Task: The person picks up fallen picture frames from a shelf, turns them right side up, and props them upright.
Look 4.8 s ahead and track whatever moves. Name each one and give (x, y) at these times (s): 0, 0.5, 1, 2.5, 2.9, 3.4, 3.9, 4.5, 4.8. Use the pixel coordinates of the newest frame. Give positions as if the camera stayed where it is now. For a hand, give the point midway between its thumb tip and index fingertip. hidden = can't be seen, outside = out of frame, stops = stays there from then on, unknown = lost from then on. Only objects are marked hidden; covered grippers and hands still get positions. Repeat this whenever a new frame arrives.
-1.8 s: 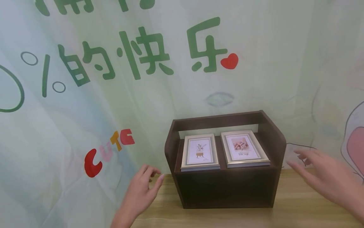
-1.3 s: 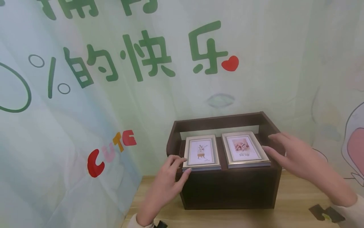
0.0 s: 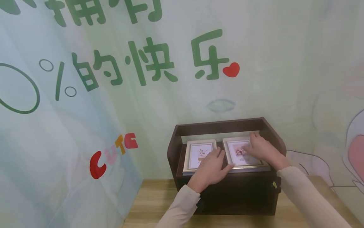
silver picture frame with pink flower print: (243, 154) (243, 153) (243, 153) (242, 148) (241, 144) (239, 139) (242, 138) (245, 142) (246, 143)
left hand: (221, 156) (221, 158) (222, 160) (219, 159) (218, 154) (216, 149) (218, 149) (220, 154) (221, 156)
right hand: (239, 140) (239, 140) (239, 142) (243, 130) (245, 124) (247, 119) (253, 115) (257, 123) (258, 124)

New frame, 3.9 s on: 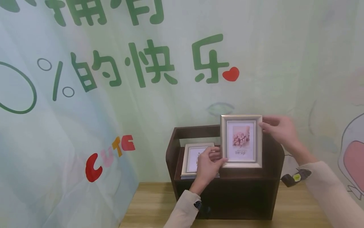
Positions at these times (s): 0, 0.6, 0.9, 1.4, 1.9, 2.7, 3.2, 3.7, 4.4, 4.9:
silver picture frame with pink flower print: (241, 141) (244, 146) (245, 147) (245, 148) (245, 148) (243, 149) (241, 151) (236, 149) (230, 148) (229, 149)
left hand: (217, 152) (219, 158) (220, 159) (220, 158) (219, 156) (217, 150) (217, 145) (216, 142) (218, 140) (217, 139)
right hand: (252, 119) (256, 126) (257, 128) (257, 130) (257, 131) (256, 136) (248, 141) (236, 143) (225, 144) (224, 144)

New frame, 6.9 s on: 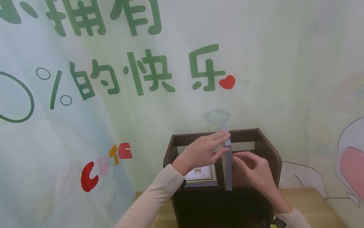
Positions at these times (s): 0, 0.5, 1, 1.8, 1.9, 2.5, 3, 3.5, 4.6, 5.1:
silver picture frame with pink flower print: (227, 157) (229, 157) (228, 157) (233, 158) (234, 158) (241, 159) (245, 160) (246, 160) (244, 159) (243, 158)
left hand: (221, 144) (225, 144) (224, 143) (232, 144) (234, 144) (245, 146) (250, 147) (253, 148) (232, 140) (222, 143)
right hand: (227, 156) (224, 160) (222, 156) (230, 157) (231, 157) (239, 159) (241, 163) (243, 163) (249, 160) (256, 152)

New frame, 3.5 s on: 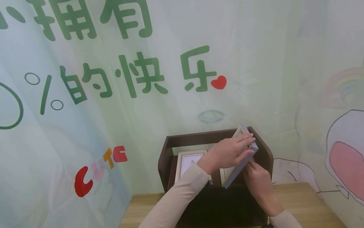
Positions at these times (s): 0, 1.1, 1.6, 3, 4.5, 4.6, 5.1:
left hand: (245, 146) (225, 139) (216, 142) (216, 149) (210, 154) (210, 155) (212, 157)
right hand: (236, 161) (242, 158) (248, 149) (244, 149) (252, 135) (253, 135) (252, 130)

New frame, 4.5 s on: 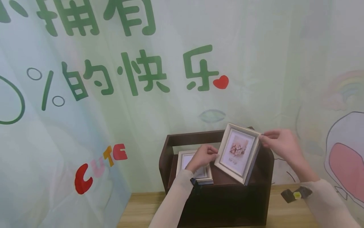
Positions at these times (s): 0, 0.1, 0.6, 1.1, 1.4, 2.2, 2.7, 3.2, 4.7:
left hand: (211, 154) (211, 154) (212, 157) (214, 158) (216, 160) (217, 163) (217, 162) (205, 160) (178, 169)
right hand: (253, 135) (254, 135) (253, 130) (251, 127) (249, 127) (247, 126) (248, 126) (247, 128) (195, 148)

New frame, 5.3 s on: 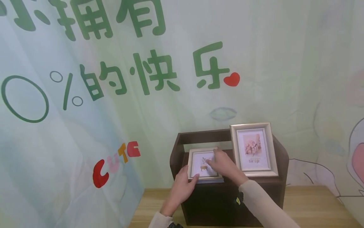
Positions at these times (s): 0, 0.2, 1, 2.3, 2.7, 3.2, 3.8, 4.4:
silver picture frame with potted plant print: (204, 164) (204, 164) (205, 164) (203, 163) (203, 162) (202, 160) (204, 158) (206, 155)
left hand: (189, 169) (189, 169) (187, 169) (185, 172) (185, 172) (180, 170) (181, 166) (183, 164)
right hand: (203, 154) (204, 154) (204, 155) (204, 145) (205, 141) (210, 138) (212, 135) (215, 135)

